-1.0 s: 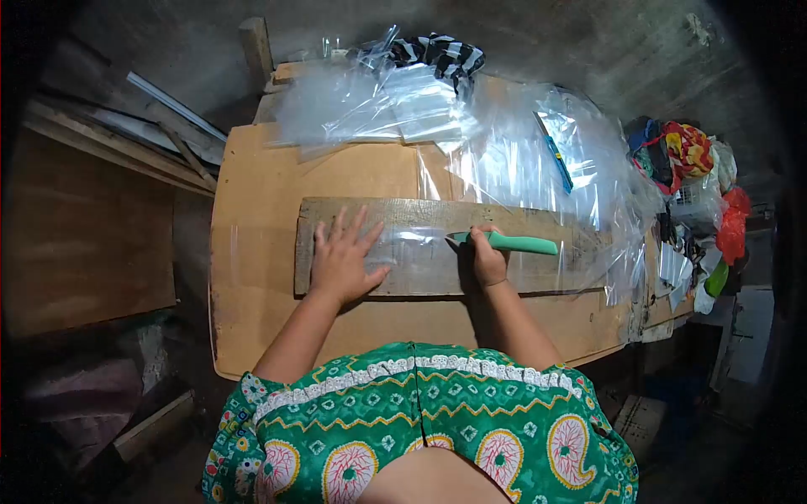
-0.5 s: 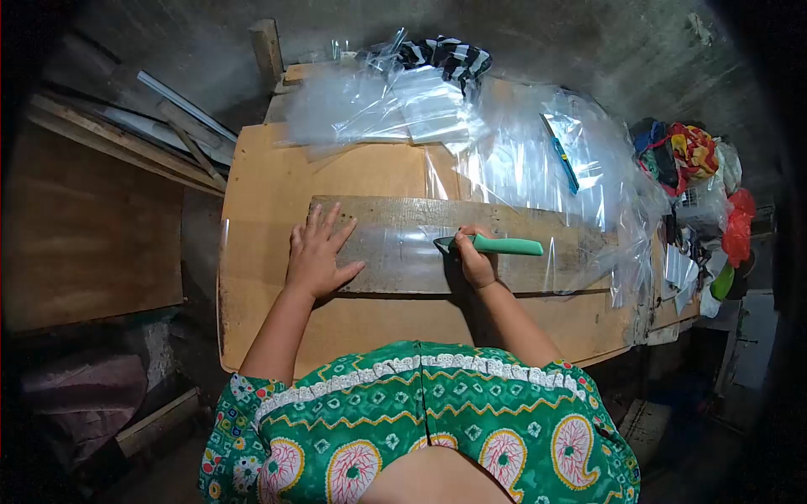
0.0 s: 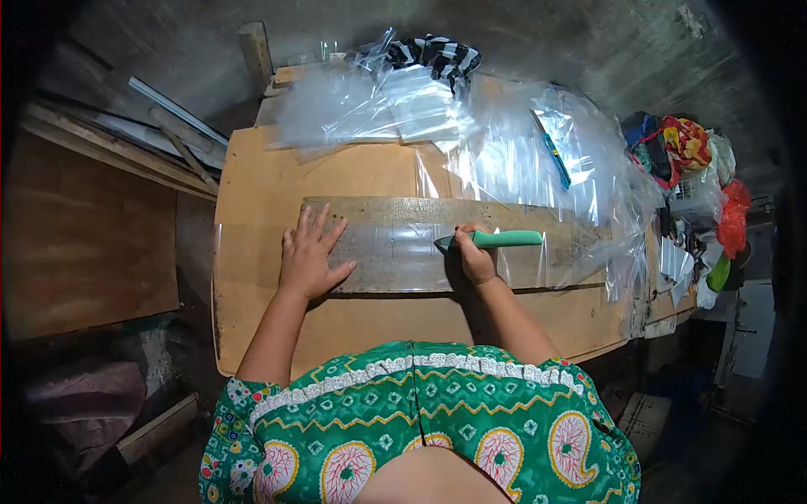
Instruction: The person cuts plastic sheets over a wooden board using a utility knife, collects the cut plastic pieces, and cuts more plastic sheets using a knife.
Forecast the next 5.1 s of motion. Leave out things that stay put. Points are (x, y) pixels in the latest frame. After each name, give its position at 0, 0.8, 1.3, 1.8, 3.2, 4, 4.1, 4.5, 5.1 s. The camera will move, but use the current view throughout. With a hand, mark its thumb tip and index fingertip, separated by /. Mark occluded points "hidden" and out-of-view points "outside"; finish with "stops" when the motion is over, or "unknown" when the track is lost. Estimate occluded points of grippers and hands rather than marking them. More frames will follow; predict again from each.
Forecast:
long clear plastic strip: (416, 257) (395, 257) (396, 257) (397, 257) (373, 260) (406, 249) (407, 249) (407, 250) (390, 252)
left hand: (348, 265)/(342, 221) (310, 266)/(300, 221) (310, 267)/(299, 221) (309, 267)/(298, 221) (259, 253)/(254, 215) (389, 267)/(391, 224) (389, 268)/(391, 224) (389, 268)/(391, 223) (356, 269)/(358, 225)

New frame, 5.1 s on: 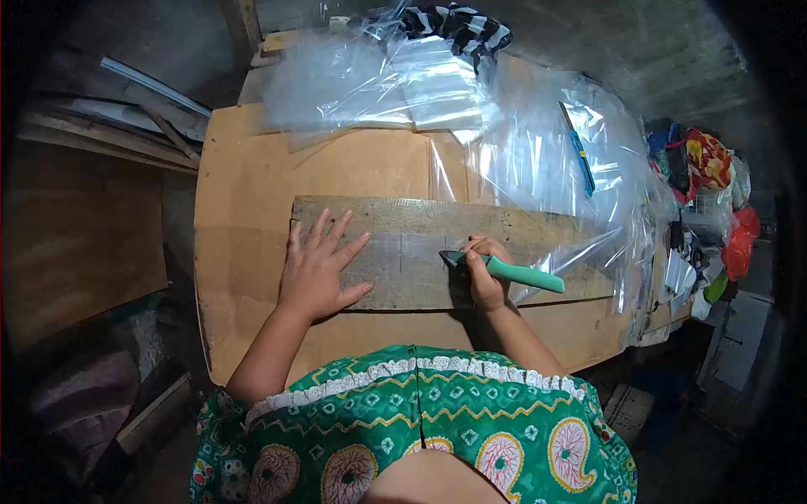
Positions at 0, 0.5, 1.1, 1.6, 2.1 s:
long clear plastic strip: (403, 267) (397, 268) (397, 269) (382, 269) hidden
left hand: (365, 284)/(367, 236) (355, 286)/(355, 236) (356, 286)/(356, 236) (315, 285)/(314, 234) unknown

